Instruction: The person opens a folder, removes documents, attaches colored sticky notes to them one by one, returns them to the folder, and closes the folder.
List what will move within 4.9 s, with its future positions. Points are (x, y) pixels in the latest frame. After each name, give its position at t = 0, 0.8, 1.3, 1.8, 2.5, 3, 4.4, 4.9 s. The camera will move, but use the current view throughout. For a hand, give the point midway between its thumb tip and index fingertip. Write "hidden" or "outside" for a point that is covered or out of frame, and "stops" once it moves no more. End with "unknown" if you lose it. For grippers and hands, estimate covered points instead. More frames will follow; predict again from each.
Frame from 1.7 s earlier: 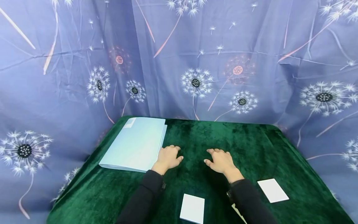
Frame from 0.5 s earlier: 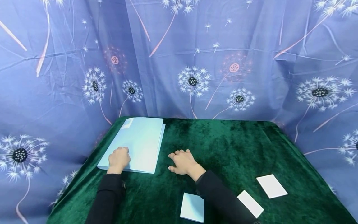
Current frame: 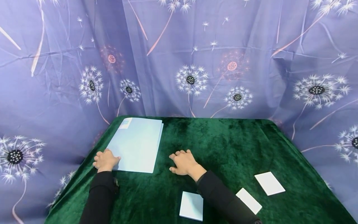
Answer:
light blue folder: (133, 144) (134, 145) (136, 142) (149, 140) (170, 141) (191, 145) (193, 149) (193, 149)
left hand: (116, 156) (112, 158) (115, 154) (127, 152) (148, 151) (170, 153) (181, 161) (182, 163)
right hand: (171, 163) (175, 161) (177, 159) (183, 157) (199, 152) (216, 154) (223, 158) (224, 160)

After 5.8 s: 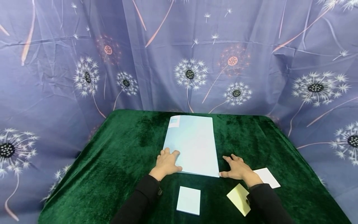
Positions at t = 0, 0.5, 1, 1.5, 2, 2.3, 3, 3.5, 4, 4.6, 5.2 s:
light blue folder: (191, 145) (191, 145) (190, 145) (190, 144) (190, 140) (187, 140) (170, 141) (165, 140) (162, 142) stops
left hand: (183, 161) (188, 168) (189, 169) (189, 165) (182, 158) (172, 153) (154, 151) (138, 153) (121, 154) (137, 154) (144, 159)

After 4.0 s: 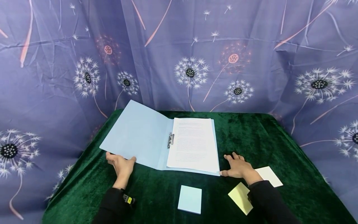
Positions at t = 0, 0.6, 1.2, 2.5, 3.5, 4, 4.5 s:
left hand: (122, 154) (138, 154) (145, 159) (152, 156) (177, 154) stops

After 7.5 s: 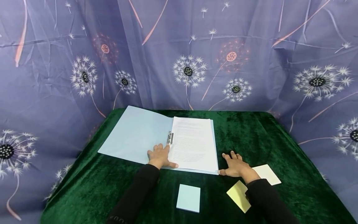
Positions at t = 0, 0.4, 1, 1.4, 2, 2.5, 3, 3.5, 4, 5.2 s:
stack of printed white documents: (192, 143) (192, 143) (192, 143) (192, 143) (192, 143) (193, 143) (193, 142) (198, 142) (201, 149) (202, 150)
left hand: (175, 156) (175, 153) (175, 152) (175, 156) (173, 161) (174, 161) (174, 161) (173, 160) (173, 159) (171, 175)
right hand: (223, 163) (223, 163) (223, 163) (223, 163) (220, 151) (216, 153) (216, 152) (221, 152) (225, 160) (226, 161)

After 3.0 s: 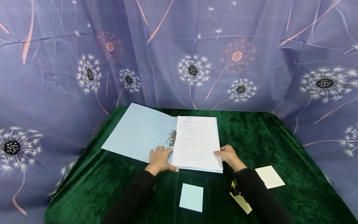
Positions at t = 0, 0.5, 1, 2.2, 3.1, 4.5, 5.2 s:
stack of printed white documents: (197, 142) (201, 142) (205, 149) stops
blue sticky note pad: (191, 197) (191, 197) (191, 197) (191, 197) (191, 197) (190, 194) (193, 179)
left hand: (177, 160) (176, 160) (176, 158) (174, 174) (171, 181) (172, 182) (189, 179)
right hand: (220, 153) (225, 152) (229, 160) (230, 161) (206, 170) (194, 196) (200, 186)

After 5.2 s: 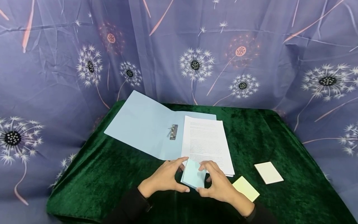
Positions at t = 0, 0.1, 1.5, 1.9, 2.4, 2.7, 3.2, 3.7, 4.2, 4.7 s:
single blue sticky note: hidden hidden hidden (198, 165) (198, 165) (201, 165) (205, 168) (207, 170) stops
left hand: (190, 173) (191, 173) (193, 166) (193, 167) (190, 167) (190, 168) (190, 171) (190, 174) stops
right hand: (200, 181) (201, 181) (204, 175) (199, 174) (204, 171) (207, 167) (211, 166) (213, 167) (214, 167) (217, 165)

